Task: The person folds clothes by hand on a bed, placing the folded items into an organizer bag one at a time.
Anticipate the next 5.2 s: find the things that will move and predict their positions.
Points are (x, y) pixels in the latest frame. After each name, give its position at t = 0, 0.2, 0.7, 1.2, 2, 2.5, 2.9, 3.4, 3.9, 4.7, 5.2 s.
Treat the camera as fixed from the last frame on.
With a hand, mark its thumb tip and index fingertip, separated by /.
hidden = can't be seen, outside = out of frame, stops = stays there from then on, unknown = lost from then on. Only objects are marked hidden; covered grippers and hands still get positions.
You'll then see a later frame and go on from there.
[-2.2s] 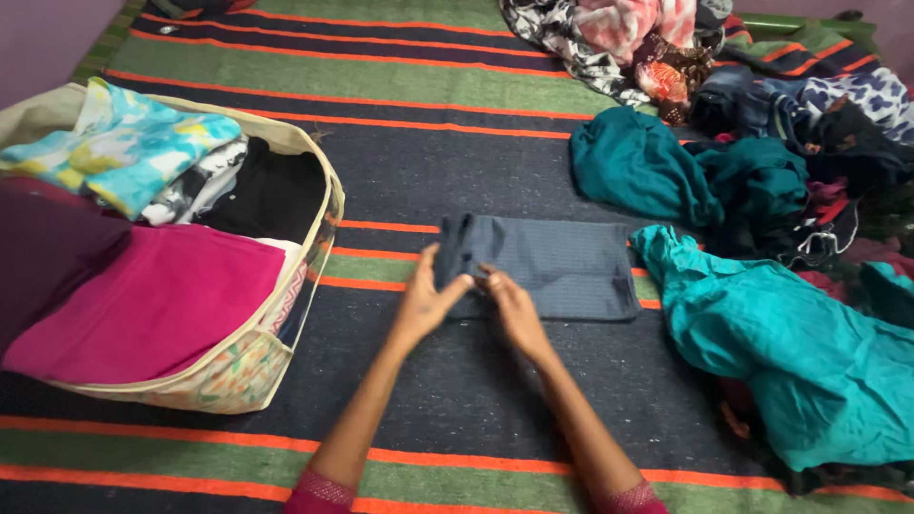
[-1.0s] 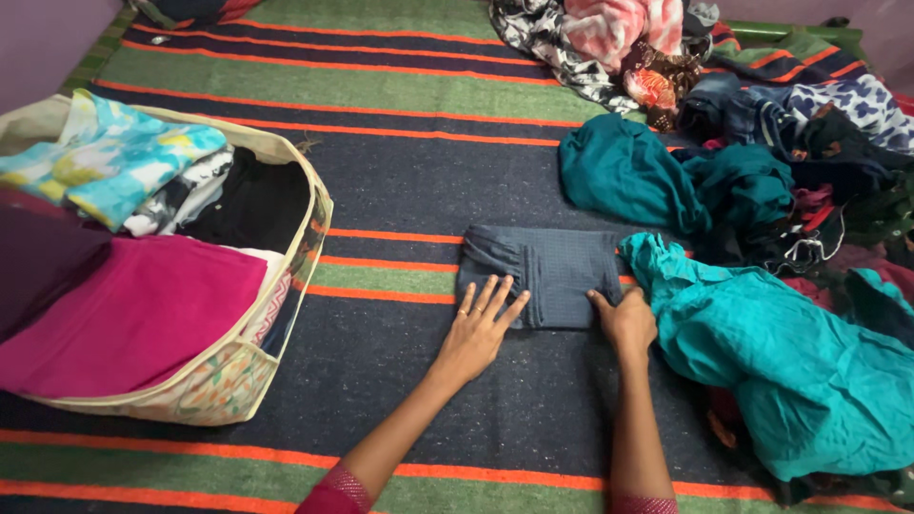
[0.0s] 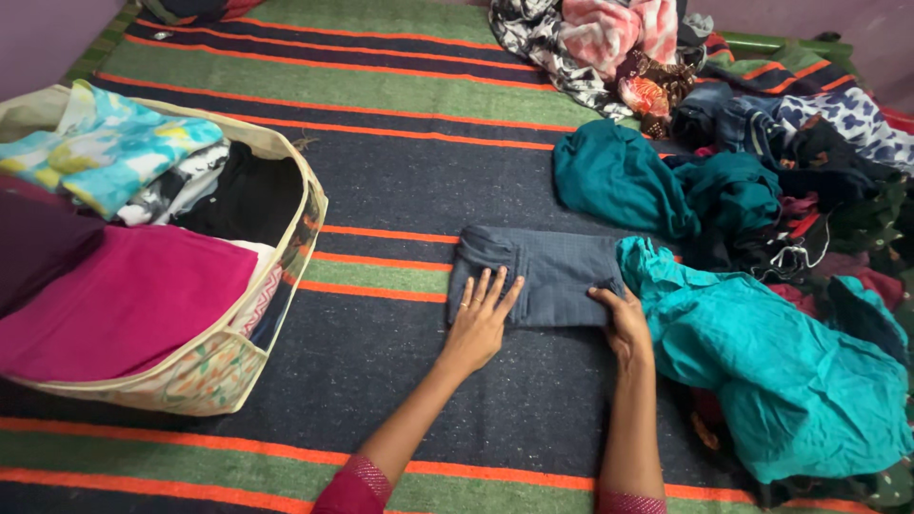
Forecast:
gray-blue folded garment: (540, 277) (538, 276) (492, 251) (488, 267) (488, 261) (485, 278) (482, 317) (458, 334) (424, 279) (358, 116) (183, 198)
left hand: (498, 316)/(520, 277) (507, 315)/(520, 271) (481, 303)/(486, 286) (465, 277)/(446, 263) (461, 281)/(445, 262) (481, 292)/(445, 245) (476, 276)/(458, 233) (447, 295)/(441, 274) (398, 247)/(397, 243) (316, 242)/(265, 204) (258, 257)/(249, 233)
right hand: (592, 293)/(594, 275) (591, 289)/(596, 265) (476, 286)/(488, 236) (444, 326)/(455, 291) (446, 264)/(470, 221) (462, 273)/(466, 246) (528, 276)/(483, 268) (527, 286)/(468, 277) (539, 258)/(475, 272) (418, 114)/(420, 89) (209, 150)/(206, 151)

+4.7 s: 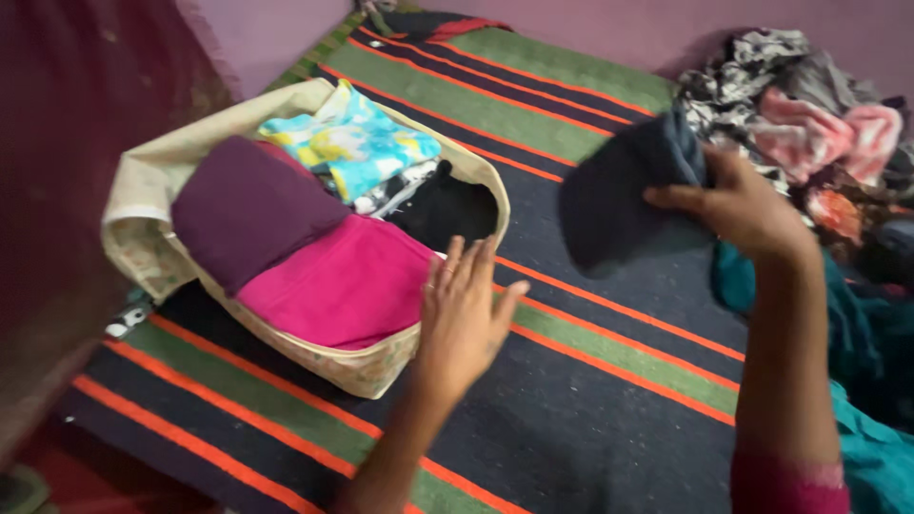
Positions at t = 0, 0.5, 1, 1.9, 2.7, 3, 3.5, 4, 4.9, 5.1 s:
gray-blue folded garment: (631, 193) (413, 211) (439, 218) (440, 209) (428, 204) (438, 205) (432, 206) (423, 209) stops
bright turquoise garment: (874, 460) (874, 460) (874, 460) (874, 460) (874, 460) (874, 460) (874, 460) (874, 460) outside outside
left hand: (523, 284)/(487, 236) (433, 268)/(430, 243) (428, 256)/(410, 259) (441, 259)/(491, 199) (469, 235)/(492, 190) (452, 253)/(496, 202) (460, 255)/(491, 199) (550, 227)/(548, 167) (900, 498)/outside (817, 405)/(844, 396)
right hand: (656, 193)/(660, 167) (435, 168)/(426, 166) (463, 200)/(459, 179) (481, 241)/(495, 191) (490, 237)/(497, 191) (488, 234)/(489, 205) (515, 245)/(531, 197) (678, 370)/(687, 338) (775, 441)/(786, 424) (759, 440)/(776, 422)

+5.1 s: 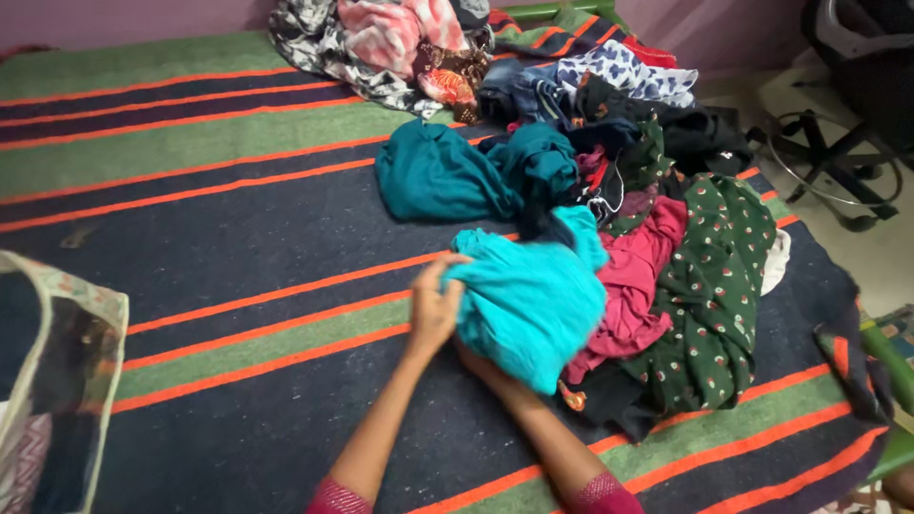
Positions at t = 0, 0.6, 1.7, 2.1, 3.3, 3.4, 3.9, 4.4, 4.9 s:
bright turquoise garment: (526, 303) (326, 305) (350, 287) stops
dark teal shirt: (471, 174) (471, 174) (471, 174) (462, 175) (432, 207) stops
navy garment with white piping: (607, 138) (607, 138) (607, 138) (607, 138) (520, 185) (509, 194) (493, 231) (536, 217) (688, 258)
left hand: (456, 281)/(467, 262) (279, 338)/(269, 319) (396, 361)/(365, 306) (400, 359)/(375, 303) stops
right hand: (468, 321)/(470, 299) (368, 337)/(391, 285) (488, 218)/(493, 196) (475, 213)/(496, 201) (515, 253)/(515, 245) (492, 271)/(491, 262) (465, 298)/(462, 288) (572, 245)/(576, 242) (731, 267)/(733, 253)

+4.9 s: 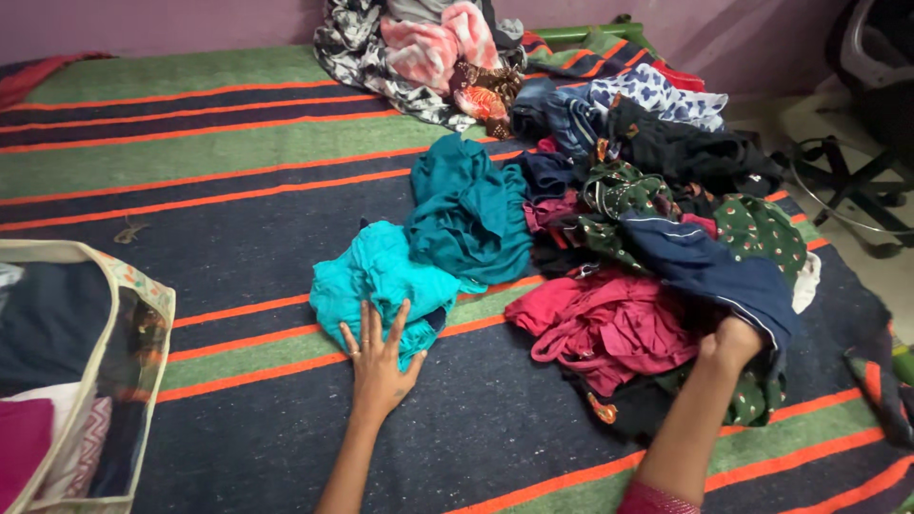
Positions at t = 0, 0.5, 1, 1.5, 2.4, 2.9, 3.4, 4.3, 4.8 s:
bright turquoise garment: (383, 286) (383, 286) (383, 286) (383, 286) (367, 280) (353, 227) (701, 227) (656, 294) (656, 294)
dark teal shirt: (468, 211) (468, 211) (468, 211) (468, 211) (462, 262) (414, 367) (397, 353) (386, 387) (384, 392)
navy garment with white piping: (714, 274) (629, 267) (602, 284) (622, 254) (549, 267) stops
left hand: (426, 352)/(406, 301) (427, 352)/(407, 301) (422, 352)/(402, 302) (419, 353)/(397, 303) (376, 334)/(342, 294) (328, 226)/(317, 207) (669, 264)/(675, 187) (370, 376)/(353, 349) (359, 419)/(348, 372)
right hand: (758, 284)/(761, 270) (583, 288)/(597, 260) (441, 356)/(458, 280) (667, 225)/(690, 224) (466, 326)/(468, 313) (395, 416)/(402, 429) (392, 398)/(392, 424) (404, 388)/(391, 378) (443, 364)/(424, 314)

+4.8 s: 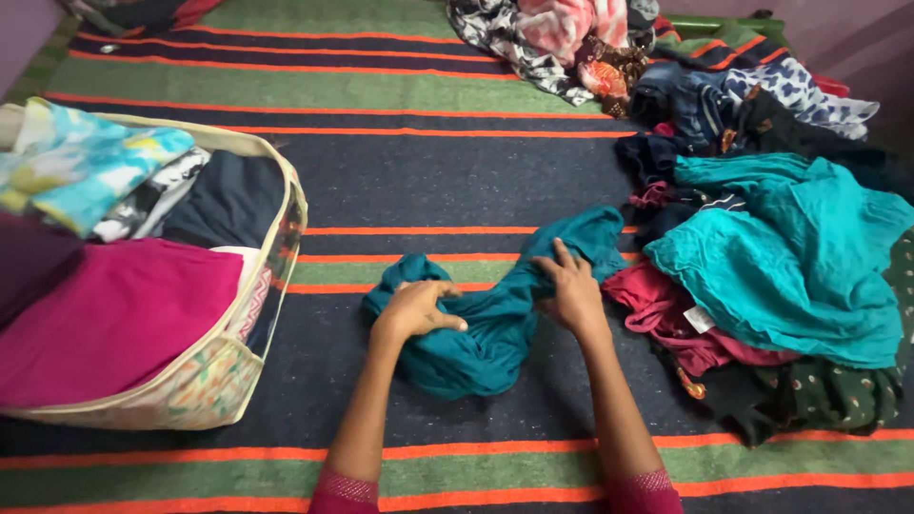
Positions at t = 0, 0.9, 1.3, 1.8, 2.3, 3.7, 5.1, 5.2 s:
dark teal shirt: (486, 317) (516, 185) (517, 269) (510, 272) (509, 268) (511, 268) (521, 235) (520, 238)
left hand: (465, 332)/(456, 294) (318, 240)/(332, 224) (349, 251)/(334, 238) (470, 307)/(460, 251) (440, 271)/(429, 262) (415, 235)/(402, 218) (403, 334)/(391, 320) (448, 322)/(430, 302)
right hand: (542, 303)/(533, 254) (702, 251)/(719, 228) (689, 252)/(694, 234) (544, 303)/(546, 273) (554, 261)/(557, 257) (633, 185)/(620, 198) (727, 256)/(724, 228) (729, 246)/(710, 232)

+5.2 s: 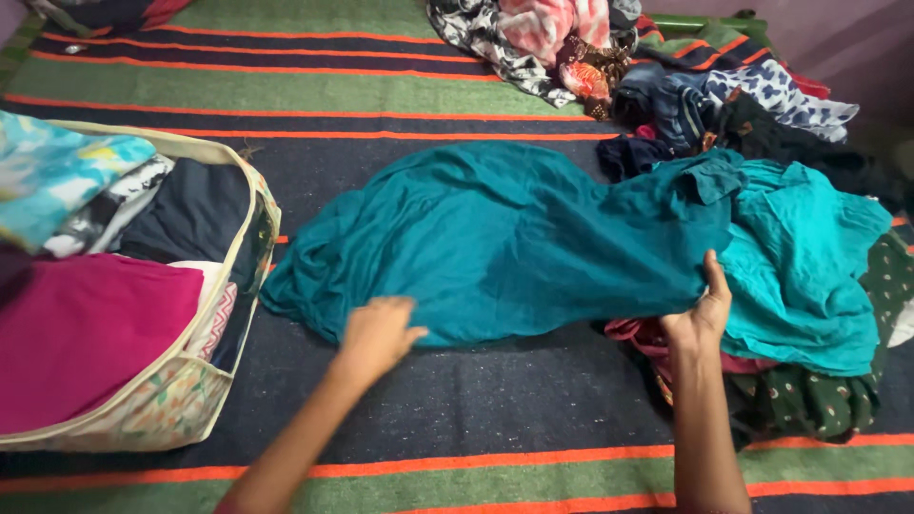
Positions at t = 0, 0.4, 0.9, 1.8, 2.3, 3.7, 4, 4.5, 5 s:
dark teal shirt: (500, 246) (520, 247) (466, 274) (453, 272) (430, 262) outside (468, 98) (463, 274) (460, 269)
left hand: (424, 335)/(406, 314) (517, 335)/(527, 302) (544, 396)/(547, 389) (501, 343)/(522, 355) (387, 278)/(352, 233) outside (306, 201)/(294, 174) (326, 378)/(326, 377) (404, 209)/(388, 203)
right hand: (709, 254)/(691, 239) (811, 251)/(794, 225) (561, 235)/(551, 213) (539, 221)/(539, 206) (614, 221)/(606, 230) outside (677, 189)/(677, 178) (613, 376)/(603, 364) (534, 216)/(534, 185)

